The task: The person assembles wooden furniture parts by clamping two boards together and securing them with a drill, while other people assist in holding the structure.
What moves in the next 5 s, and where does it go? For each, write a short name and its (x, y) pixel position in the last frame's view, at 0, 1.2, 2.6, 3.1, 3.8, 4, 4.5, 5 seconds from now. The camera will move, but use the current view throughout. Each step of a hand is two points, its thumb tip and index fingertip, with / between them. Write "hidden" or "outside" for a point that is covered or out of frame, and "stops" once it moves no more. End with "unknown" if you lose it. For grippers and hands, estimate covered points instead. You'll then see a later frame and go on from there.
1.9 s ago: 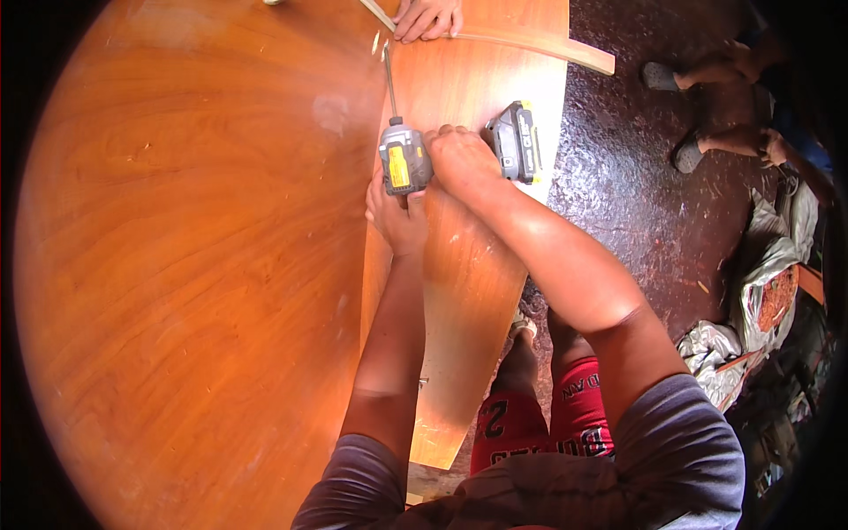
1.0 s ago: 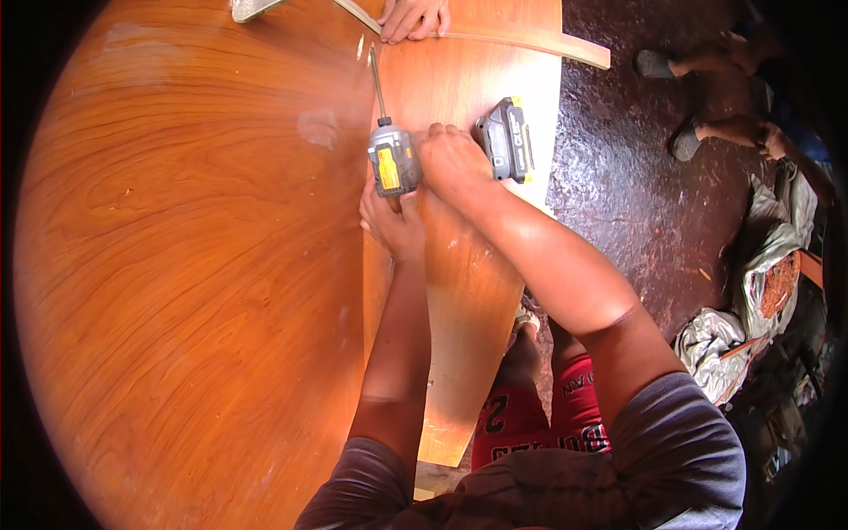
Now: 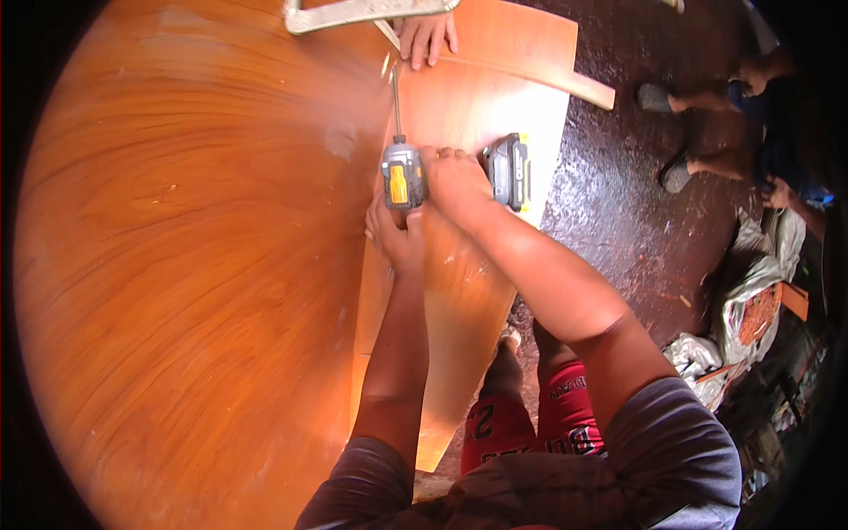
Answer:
gray and yellow cordless drill: (441, 175) (484, 420) (418, 475) (418, 477) (418, 477) (418, 477) (421, 463) (421, 466)
left hand: (418, 201)/(385, 188) (446, 369)/(454, 363) (386, 447)/(393, 438) outside outside outside outside outside
right hand: (438, 172)/(436, 156) (485, 405)/(460, 373) (557, 425)/(536, 389) (500, 350)/(486, 322) (432, 476)/(452, 472) (432, 489)/(434, 473) (431, 459)/(425, 443) (421, 468)/(438, 456)

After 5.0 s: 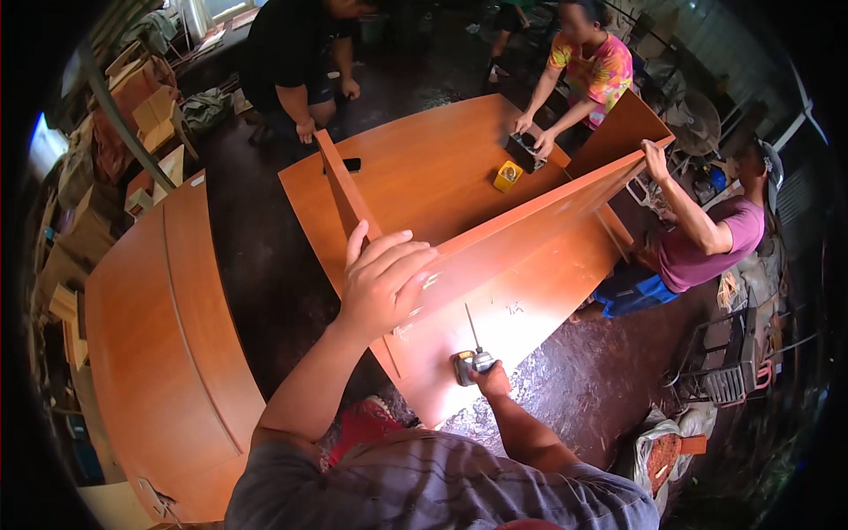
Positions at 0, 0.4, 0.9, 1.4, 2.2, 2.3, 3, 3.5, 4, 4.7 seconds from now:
gray and yellow cordless drill: (473, 366) (482, 368) (473, 393) (461, 421) (283, 222) (264, 217) (169, 279) stops
U-shaped wooden panel assembly: (530, 232) (530, 232) (530, 232) (530, 232) (530, 232) (530, 232) (530, 232) (530, 232) (512, 233) (542, 230)
left hand: (420, 264)/(429, 246) (374, 256)/(381, 214) (364, 196)/(366, 158) (341, 185)/(337, 135) (289, 215)/(295, 219) (270, 208)/(276, 211) (153, 277)/(164, 279) (132, 279)/(141, 288) (274, 204)/(275, 183) (367, 239)/(373, 232)
right hand: (469, 369)/(493, 364) (475, 374)/(506, 363) (494, 384)/(515, 380) (463, 427)/(483, 420) (277, 233)/(294, 208) (263, 227)/(279, 199) (307, 270)/(331, 261) (272, 247)/(290, 220) (361, 274)/(379, 238) (406, 273)/(425, 253)

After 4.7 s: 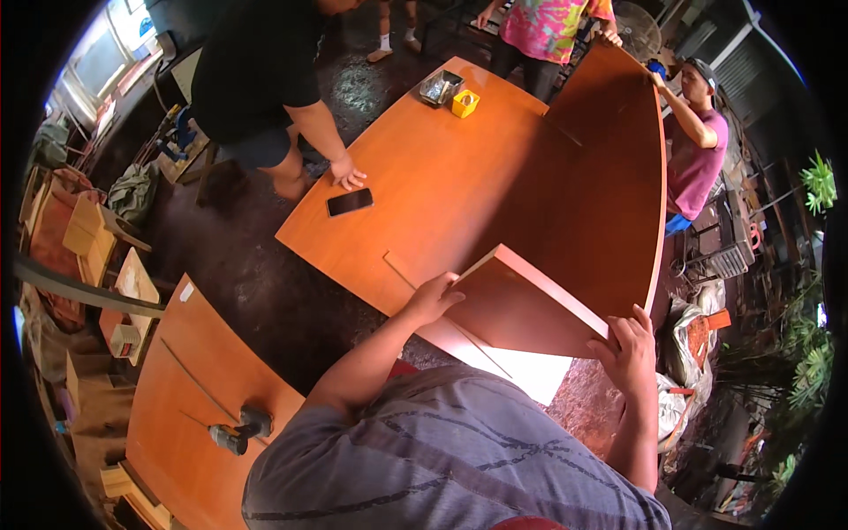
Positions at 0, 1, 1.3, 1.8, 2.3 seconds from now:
U-shaped wooden panel assembly: (603, 219) (537, 231) stops
left hand: (462, 291)/(458, 279) (359, 443)/(356, 440) (381, 485)/(378, 484) outside outside
right hand: (594, 340)/(606, 319) (541, 429)/(511, 386) (481, 422)/(455, 408) (496, 477)/(471, 469) (446, 506)/(432, 490)

